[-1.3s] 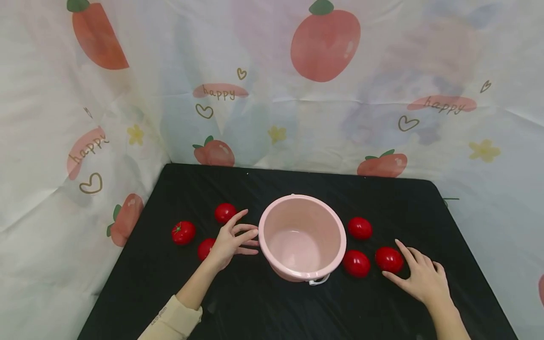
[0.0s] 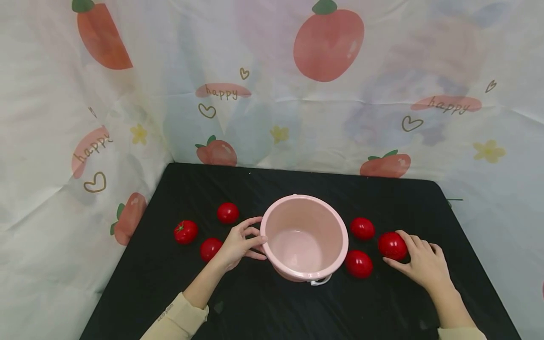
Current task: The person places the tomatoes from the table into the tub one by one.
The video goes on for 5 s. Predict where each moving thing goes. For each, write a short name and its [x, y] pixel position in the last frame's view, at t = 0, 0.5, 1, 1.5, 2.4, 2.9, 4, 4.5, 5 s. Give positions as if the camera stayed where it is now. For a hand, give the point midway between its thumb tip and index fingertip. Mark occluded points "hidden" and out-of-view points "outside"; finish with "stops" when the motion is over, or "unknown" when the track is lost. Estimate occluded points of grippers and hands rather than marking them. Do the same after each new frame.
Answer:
red tomato: [393, 246] [371, 213] [315, 219] [286, 232] [285, 240] [288, 237] stops
right hand: [399, 246] [377, 215] [325, 218] [296, 231] [294, 240] [299, 235] [341, 195] [367, 220] [370, 229]

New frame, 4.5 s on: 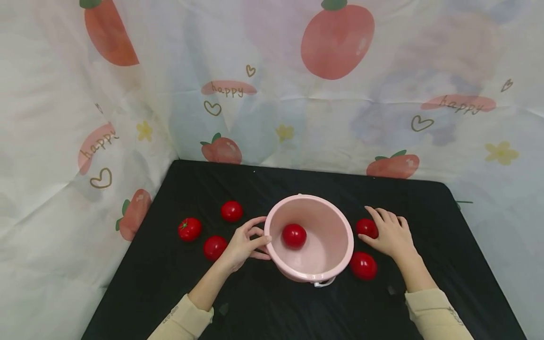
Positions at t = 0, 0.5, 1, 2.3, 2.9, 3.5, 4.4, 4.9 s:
red tomato: [366, 229] [366, 229] [366, 230] [327, 210] [288, 241] [285, 252] stops
right hand: [373, 222] [376, 231] [376, 230] [340, 212] [298, 242] [294, 252] [295, 253] [320, 216]

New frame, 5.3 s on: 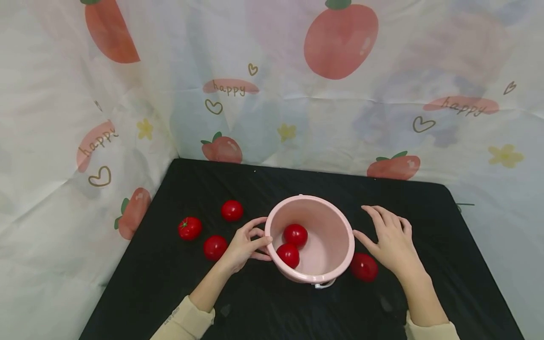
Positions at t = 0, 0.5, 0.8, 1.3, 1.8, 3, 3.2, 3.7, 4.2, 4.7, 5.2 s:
red tomato: [364, 267] [364, 267] [364, 266] [363, 267] [372, 246] [313, 238] [310, 242] [311, 248] [311, 250] [314, 255] [317, 258]
right hand: [366, 222] [371, 251] [370, 263] [370, 267] [381, 245] [323, 238] [320, 243] [321, 248] [321, 250] [321, 250] [333, 212]

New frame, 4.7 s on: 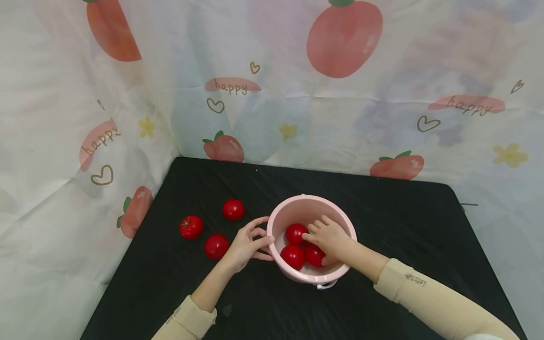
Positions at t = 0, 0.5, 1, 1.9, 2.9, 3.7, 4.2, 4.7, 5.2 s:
red tomato: [216, 246] [216, 246] [216, 246] [216, 246] [216, 246] [219, 247] [220, 247] [238, 219] [283, 207]
left hand: [282, 228] [282, 228] [282, 228] [282, 228] [235, 238] [227, 247] [230, 245] [247, 218] [290, 207]
right hand: [323, 250] [335, 212] [374, 212] [360, 233] stops

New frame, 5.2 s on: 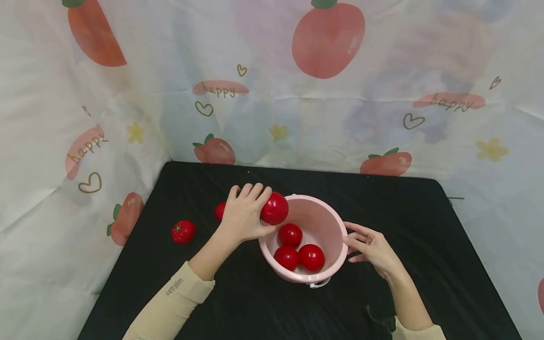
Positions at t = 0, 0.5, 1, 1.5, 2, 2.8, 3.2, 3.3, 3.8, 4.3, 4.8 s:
red tomato: [274, 208] [308, 230] [312, 236] [311, 234] stops
red tomato with green stem: [184, 232] [184, 232] [184, 232] [184, 232] [184, 232] [184, 232] [184, 232] [184, 232] [184, 232] [184, 232] [193, 222]
left hand: [281, 207] [315, 229] [318, 235] [317, 233] [312, 224] [209, 207] [194, 227] [190, 231] [191, 235] [195, 231] [204, 221]

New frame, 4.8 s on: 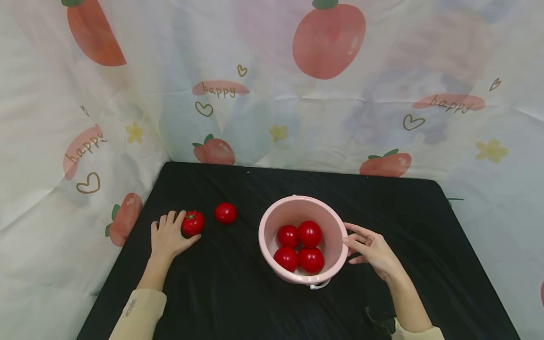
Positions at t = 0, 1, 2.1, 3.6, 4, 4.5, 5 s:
red tomato with green stem: [193, 223] [292, 223] [306, 263] stops
left hand: [203, 222] [297, 221] [311, 258] [241, 202] [233, 211] [236, 212] [239, 210]

